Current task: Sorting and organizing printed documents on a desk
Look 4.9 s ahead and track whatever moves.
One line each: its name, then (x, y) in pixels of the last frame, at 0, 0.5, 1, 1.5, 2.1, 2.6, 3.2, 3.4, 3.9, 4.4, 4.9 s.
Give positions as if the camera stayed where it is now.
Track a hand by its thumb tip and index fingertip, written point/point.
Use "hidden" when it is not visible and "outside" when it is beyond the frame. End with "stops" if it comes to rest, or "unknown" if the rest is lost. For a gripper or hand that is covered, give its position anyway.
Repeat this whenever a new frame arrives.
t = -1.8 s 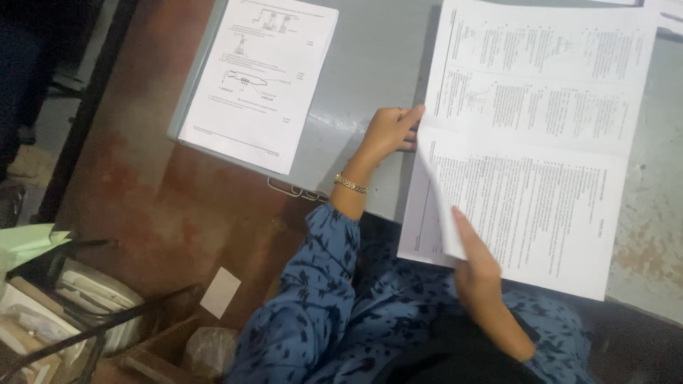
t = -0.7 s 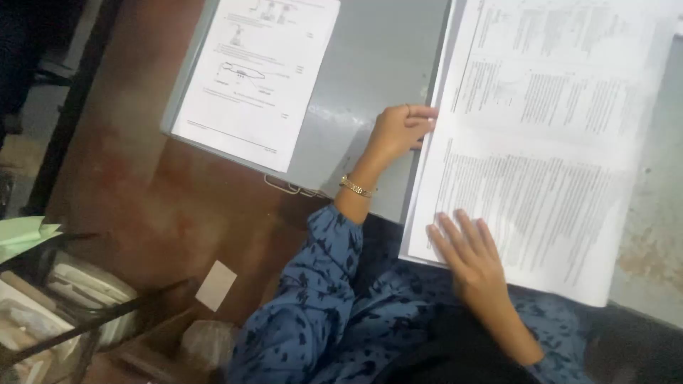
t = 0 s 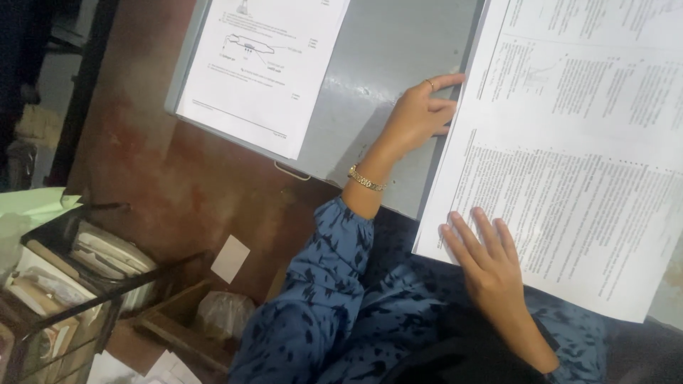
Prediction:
large folded printed sheet: (566, 133) (561, 138) (560, 139) (562, 140) (564, 140) (564, 140) (568, 139) (569, 139) (574, 141) (588, 138) (585, 138)

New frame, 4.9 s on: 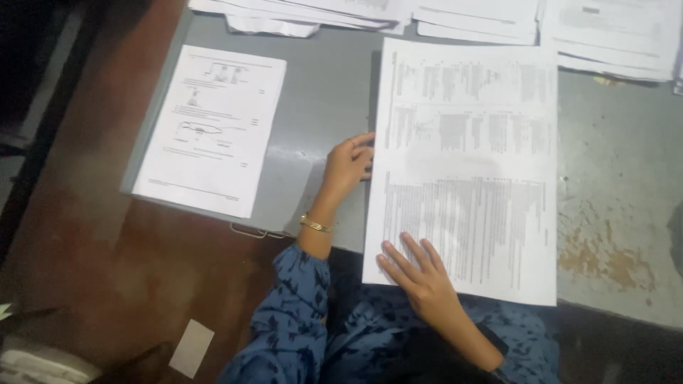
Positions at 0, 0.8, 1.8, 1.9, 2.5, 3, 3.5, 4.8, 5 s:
right hand: (403, 274)/(379, 258) (401, 280)/(382, 259) (414, 273)/(378, 260) (414, 273)/(378, 260) (415, 274)/(377, 260) (414, 274)/(378, 261) (414, 273)/(378, 260) (490, 187)/(529, 162) (479, 191)/(501, 164)

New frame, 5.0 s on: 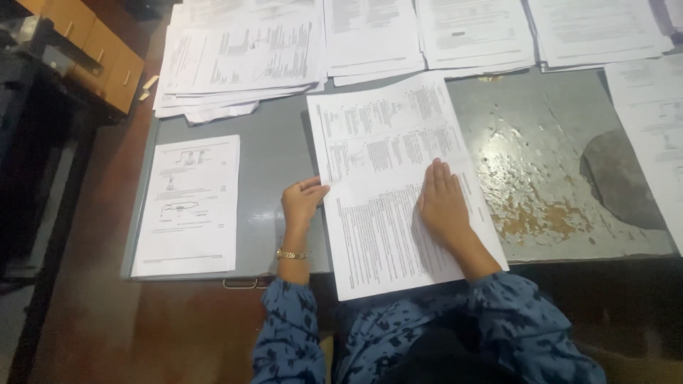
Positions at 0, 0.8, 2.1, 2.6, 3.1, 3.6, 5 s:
large folded printed sheet: (399, 181) (397, 182) (362, 164) (364, 165) (367, 163) (362, 168) (361, 172)
left hand: (329, 188)/(319, 178) (322, 184)/(315, 174) (290, 170)/(285, 164) (289, 169)/(285, 162) (304, 165)/(309, 167) (371, 165)/(332, 159) (413, 164)/(396, 158)
right hand: (422, 192)/(431, 164) (444, 200)/(456, 173) (409, 170)/(415, 146) (410, 175)/(418, 153) (410, 176)/(418, 155) (427, 158)/(421, 150) (438, 198)/(438, 194)

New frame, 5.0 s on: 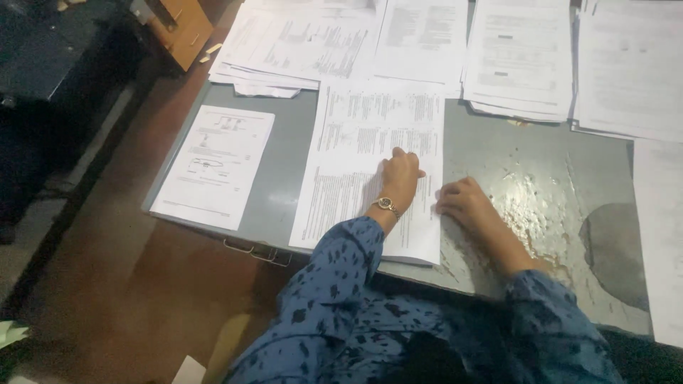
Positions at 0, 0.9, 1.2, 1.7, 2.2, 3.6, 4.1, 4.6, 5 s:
large folded printed sheet: (374, 169) (370, 192) (369, 190) (374, 186) (376, 187) (385, 194) (383, 193) (378, 196) (376, 193)
small wooden block: hidden hidden hidden hidden hidden hidden (592, 229) (444, 190) (434, 115)
left hand: (423, 174)/(409, 165) (419, 227)/(401, 197) (417, 229)/(399, 194) (419, 223)/(401, 186) (418, 222)/(401, 186) (444, 220)/(417, 189) (445, 212)/(425, 183) (430, 220)/(423, 191) (439, 223)/(423, 186)
right hand: (436, 210)/(438, 207) (429, 231)/(431, 228) (438, 196)/(441, 199) (469, 139)/(469, 143) (480, 120)/(482, 119) unknown

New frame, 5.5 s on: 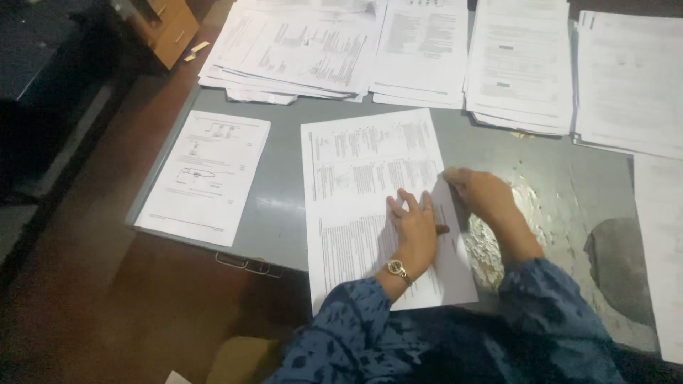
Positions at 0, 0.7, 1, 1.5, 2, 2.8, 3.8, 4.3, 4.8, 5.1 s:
large folded printed sheet: (382, 205) (378, 206) (380, 206) (382, 211) (396, 223) (435, 241) (392, 229) (387, 236) (382, 233) (380, 236)
small wooden block: (457, 178) (502, 324) (474, 289) (600, 268) (614, 283) (614, 283) hidden hidden hidden hidden
left hand: (448, 231)/(425, 195) (436, 225)/(423, 192) (439, 225)/(423, 190) (434, 253)/(421, 221) (424, 282)/(419, 255) (429, 299)/(423, 245) (363, 239)/(369, 223) (296, 274)/(299, 291) (323, 228)/(321, 220) (319, 213)/(318, 205)
right hand: (450, 185)/(448, 175) (513, 351)/(492, 311) (483, 312)/(463, 275) (546, 271)/(553, 254) (453, 280)/(458, 255) (499, 314)/(489, 320) (397, 300)/(378, 280) (395, 303)/(377, 281) stops

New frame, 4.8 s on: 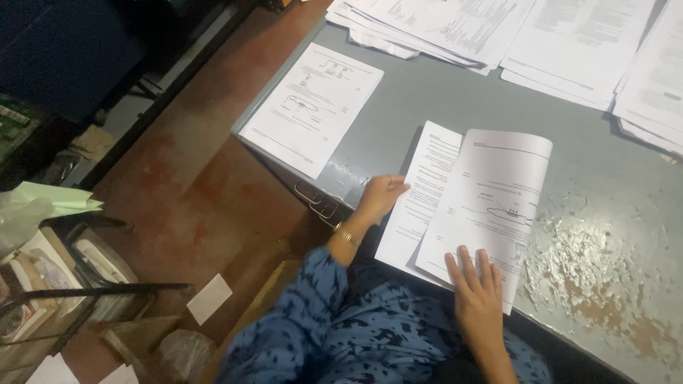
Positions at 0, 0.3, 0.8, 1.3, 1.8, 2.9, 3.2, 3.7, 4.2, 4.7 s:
large folded printed sheet: (472, 211) (467, 214) (456, 204) (454, 205) (451, 203) (454, 202) stops
left hand: (409, 188)/(409, 180) (409, 173)/(409, 165) (407, 171)/(409, 159) (408, 168)/(412, 166) (413, 169)/(410, 166) (410, 172)/(410, 165) (410, 171)/(409, 165) (411, 182)/(410, 165) stops
right hand: (463, 283)/(448, 257) (459, 284)/(444, 256) (434, 274)/(419, 247) (434, 269)/(419, 245) (432, 269)/(412, 246) (427, 272)/(401, 244) (426, 272)/(400, 244) (423, 272)/(402, 245) (470, 240)/(469, 219) (476, 241)/(474, 217)

